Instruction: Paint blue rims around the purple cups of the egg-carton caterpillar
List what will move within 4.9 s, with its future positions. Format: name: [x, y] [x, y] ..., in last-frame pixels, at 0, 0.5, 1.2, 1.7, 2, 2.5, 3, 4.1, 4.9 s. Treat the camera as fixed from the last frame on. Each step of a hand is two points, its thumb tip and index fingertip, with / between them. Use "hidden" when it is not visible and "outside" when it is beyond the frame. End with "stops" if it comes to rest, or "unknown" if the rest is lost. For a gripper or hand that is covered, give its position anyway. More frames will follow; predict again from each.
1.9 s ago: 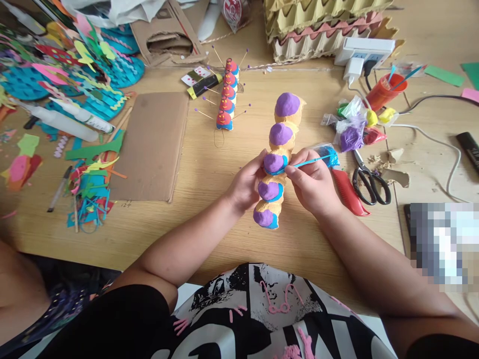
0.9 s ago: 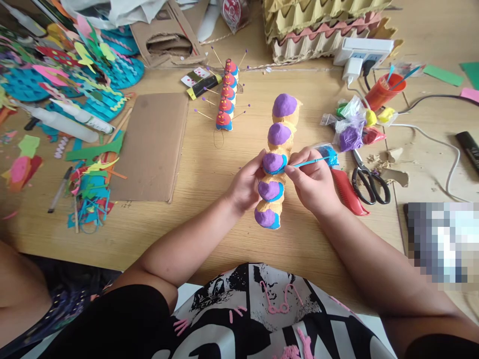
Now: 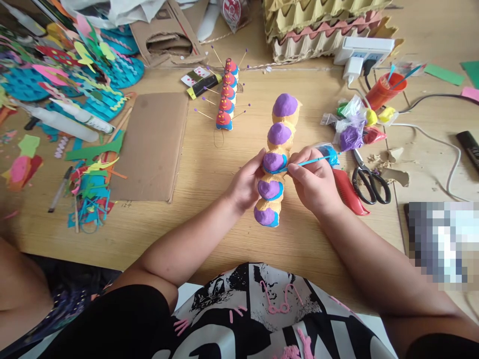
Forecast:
right hand: [288, 165]/[297, 167] [286, 164]/[296, 167] [286, 163]/[299, 169] [286, 162]/[300, 168] [289, 162]/[301, 168] [289, 159]/[302, 167] [289, 160]/[302, 166] [296, 155]/[305, 165] [299, 151]/[306, 166]

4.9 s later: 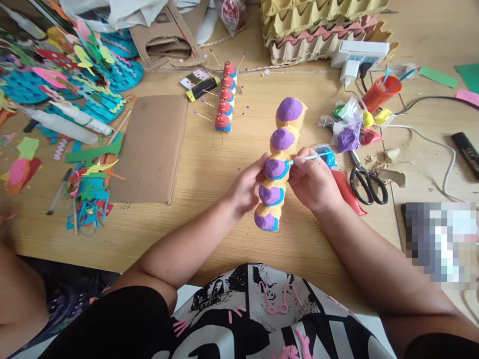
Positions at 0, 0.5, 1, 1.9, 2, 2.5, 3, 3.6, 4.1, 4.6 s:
yellow egg-carton strip with purple cups: [277, 167] [277, 167] [273, 161] [274, 161] [273, 160] [275, 161] [278, 157] [295, 149] [297, 150] [297, 153]
thin blue stick tool: [309, 158] [309, 158] [307, 159] [314, 157] [320, 153] hidden hidden hidden hidden hidden
left hand: [266, 151]/[281, 157] [267, 149]/[279, 159] [258, 145]/[270, 157] [261, 142]/[271, 155] [259, 138]/[269, 159] [265, 144]/[273, 157] unknown
right hand: [296, 153]/[303, 167] [296, 152]/[304, 166] [296, 156]/[301, 163] [299, 152]/[305, 158] [311, 140]/[308, 153] [289, 154]/[281, 164] [291, 155]/[283, 160] [307, 142]/[295, 148] [309, 142]/[298, 153] [304, 144]/[287, 157]

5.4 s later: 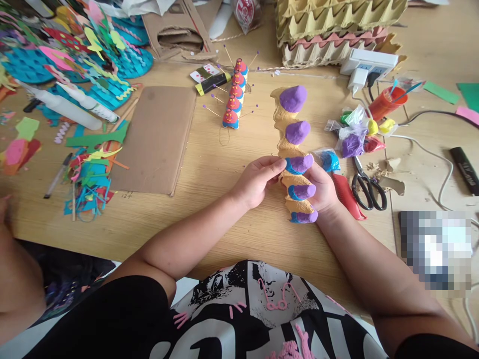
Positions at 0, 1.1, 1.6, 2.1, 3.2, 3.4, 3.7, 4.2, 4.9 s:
yellow egg-carton strip with purple cups: [297, 163] [297, 161] [295, 160] [281, 157] [281, 167] [280, 168] [280, 168] [281, 172] [283, 171]
left hand: [289, 157]/[282, 170] [289, 159]/[288, 173] [290, 159]/[287, 172] [273, 138]/[282, 158] [284, 148]/[284, 164] [283, 149]/[284, 166] [284, 150]/[283, 167] [287, 153]/[278, 175] [284, 155]/[281, 173]
right hand: [300, 151]/[289, 159] [302, 150]/[287, 161] [302, 149]/[288, 164] [306, 146]/[299, 154] [285, 170]/[289, 169] [283, 172]/[286, 169] [283, 172]/[287, 168] [281, 172]/[286, 170] [289, 164]/[295, 166]

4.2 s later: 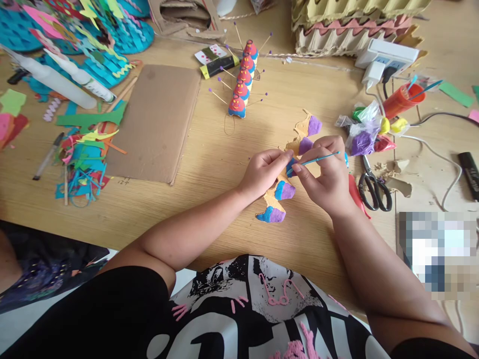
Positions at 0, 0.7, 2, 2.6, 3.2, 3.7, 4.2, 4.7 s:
yellow egg-carton strip with purple cups: [290, 167] [292, 166] [294, 152] stops
thin blue stick tool: [316, 160] [325, 155] [329, 168] [332, 169] [337, 169] [331, 170] stops
left hand: [299, 146]/[286, 169] [295, 148]/[289, 167] [285, 132]/[296, 151] [283, 139]/[297, 150] [283, 139]/[297, 151] [283, 138]/[298, 148] stops
right hand: [290, 166]/[295, 165] [300, 158]/[305, 161] [311, 155]/[302, 158] [311, 158]/[302, 160] [319, 154]/[306, 162] [309, 161]/[301, 161] [301, 165]/[299, 163] [309, 162]/[302, 164]

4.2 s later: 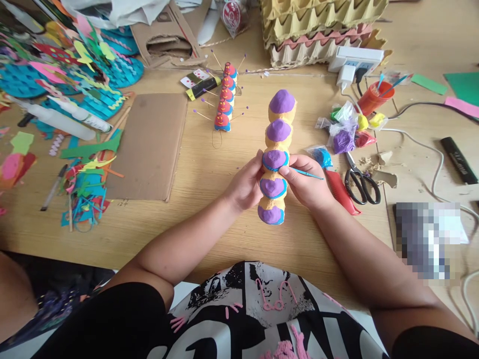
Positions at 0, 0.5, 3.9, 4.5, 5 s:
left hand: [266, 146]/[279, 156] [265, 146]/[280, 155] [281, 162]/[277, 171] [277, 158]/[276, 169] [282, 162]/[281, 169]

